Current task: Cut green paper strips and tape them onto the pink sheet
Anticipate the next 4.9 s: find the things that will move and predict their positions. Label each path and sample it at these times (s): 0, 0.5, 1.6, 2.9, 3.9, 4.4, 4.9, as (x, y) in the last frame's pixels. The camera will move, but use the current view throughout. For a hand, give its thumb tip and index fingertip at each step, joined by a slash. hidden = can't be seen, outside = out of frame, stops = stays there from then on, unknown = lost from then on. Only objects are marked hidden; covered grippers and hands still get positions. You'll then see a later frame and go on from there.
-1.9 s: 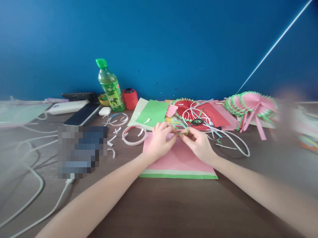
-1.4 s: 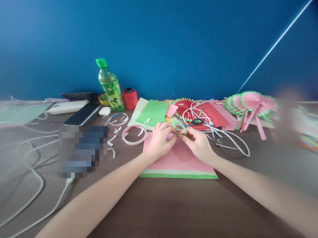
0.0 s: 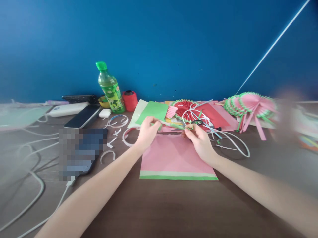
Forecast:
green paper strip: (178, 126) (177, 131) (172, 133) (169, 141) (169, 140) (171, 145) (170, 140)
pink sheet with green border: (177, 157) (177, 157) (177, 157) (177, 157) (177, 163) (175, 170) (175, 170)
white tape backing strip: (160, 123) (143, 115) stops
left hand: (157, 123)/(159, 125) (138, 116)/(140, 116) (164, 139)/(167, 138) (151, 147)/(152, 147) (151, 146)/(151, 145) (153, 151)/(152, 150) (148, 141)/(148, 142)
right hand: (185, 130)/(186, 132) (182, 132)/(183, 133) (177, 143)/(180, 137) (191, 134)/(188, 133) (191, 135)/(195, 137) (194, 142)/(199, 143) (192, 138)/(198, 140)

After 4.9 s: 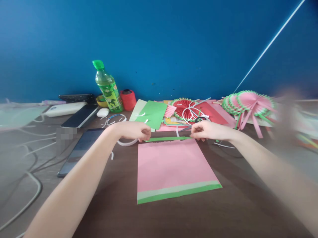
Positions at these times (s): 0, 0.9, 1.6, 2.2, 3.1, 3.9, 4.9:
left hand: (145, 140)/(146, 141) (146, 143)/(146, 144) (146, 144)/(144, 146) (146, 143)/(145, 146) (147, 144)/(145, 146) (147, 145)/(145, 146) (141, 147)/(139, 145)

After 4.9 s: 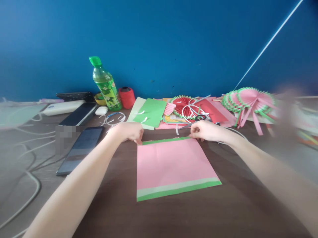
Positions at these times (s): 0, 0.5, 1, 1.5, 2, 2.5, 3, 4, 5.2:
pink sheet with green border: (172, 167) (172, 167) (172, 167) (172, 167) (172, 167) (172, 167) (172, 167) (172, 164) (168, 161)
left hand: (140, 145)/(138, 143) (135, 141)/(135, 143) (149, 145)/(144, 141) (145, 144)/(146, 143) (166, 136)/(166, 142) (156, 138)/(157, 144) (142, 142)/(144, 148) (158, 143)/(153, 140) (146, 139)/(141, 137)
right hand: (189, 136)/(194, 138) (189, 136)/(194, 138) (189, 136)/(194, 137) (193, 136)/(199, 136) (175, 135)/(175, 140) (182, 135)/(184, 142) (191, 134)/(192, 139) (187, 136)/(186, 139) (182, 137)/(184, 137)

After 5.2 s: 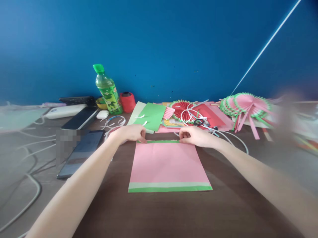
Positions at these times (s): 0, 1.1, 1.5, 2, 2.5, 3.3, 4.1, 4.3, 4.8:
pale green paper sheet: (136, 114) (138, 116) (138, 108) (127, 80) (129, 84) (130, 98) (138, 104) (143, 113) (140, 110)
black-handled scissors: hidden (201, 134) (201, 134) (194, 129) (193, 128) (200, 118) (197, 102) (193, 103) (192, 104)
left hand: (146, 143)/(141, 140) (132, 126)/(134, 121) (129, 118)/(134, 115) (114, 99)/(123, 98) (123, 105)/(126, 94) (127, 106)/(131, 96) (134, 108)/(139, 103) (136, 114)/(137, 106) (131, 110)/(136, 110)
right hand: (180, 141)/(183, 141) (204, 115)/(203, 117) (194, 124)/(191, 125) (205, 134)/(196, 127) (204, 134)/(195, 126) (200, 120)/(196, 119) (197, 108)/(195, 110) (194, 109)/(193, 113) (194, 110)/(192, 113)

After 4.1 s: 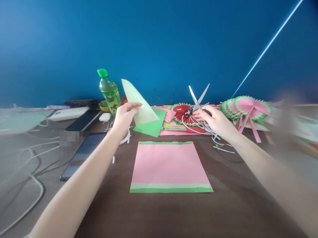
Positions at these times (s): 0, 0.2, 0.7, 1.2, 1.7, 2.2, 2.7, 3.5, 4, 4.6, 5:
pale green paper sheet: (141, 107) (145, 116) (142, 113) (142, 88) (175, 119) (171, 125) (153, 108) (153, 100) (154, 98) (155, 110) (155, 110)
black-handled scissors: (198, 106) (194, 107) (193, 108) (196, 107) (193, 111) (194, 107) (185, 111) (180, 127) stops
left hand: (136, 112)/(141, 106) (138, 117)/(140, 109) (134, 113)/(138, 113) (132, 109)/(142, 100) (174, 140)/(181, 130) (160, 123)/(155, 116) (146, 115)/(144, 112) (142, 108)/(141, 103) (144, 108)/(143, 104) stops
right hand: (198, 111)/(196, 114) (195, 113)/(194, 116) (195, 114)/(193, 116) (194, 113)/(195, 116) (180, 126)/(190, 124) (184, 127)/(188, 122) (193, 116)/(186, 120) (176, 133)/(176, 132) stops

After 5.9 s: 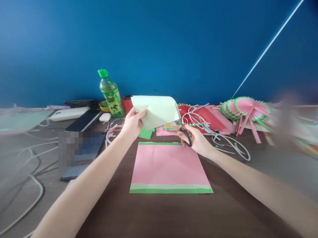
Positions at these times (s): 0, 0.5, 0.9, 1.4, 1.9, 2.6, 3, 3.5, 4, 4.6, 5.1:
pale green paper sheet: (156, 110) (153, 110) (155, 112) (155, 116) (156, 118) (157, 118) (161, 122) (161, 122) (165, 129) (166, 132) (167, 134)
left hand: (146, 110)/(143, 106) (141, 108)/(142, 103) (144, 111)/(145, 105) (144, 111)/(141, 106) (146, 113)/(146, 107) (145, 112)/(146, 107) (150, 117)/(152, 111) (151, 117)/(151, 112) (154, 122)/(154, 116) (157, 124)/(157, 119) (157, 126)/(158, 120)
right hand: (177, 133)/(178, 134) (175, 136)/(177, 138) (177, 135)/(178, 137) (176, 137)/(179, 138) (177, 137)/(183, 140) (178, 136)/(181, 139) (179, 134)/(183, 138) (178, 135)/(183, 138) (181, 131)/(188, 137) (180, 131)/(190, 137) (180, 131)/(191, 137)

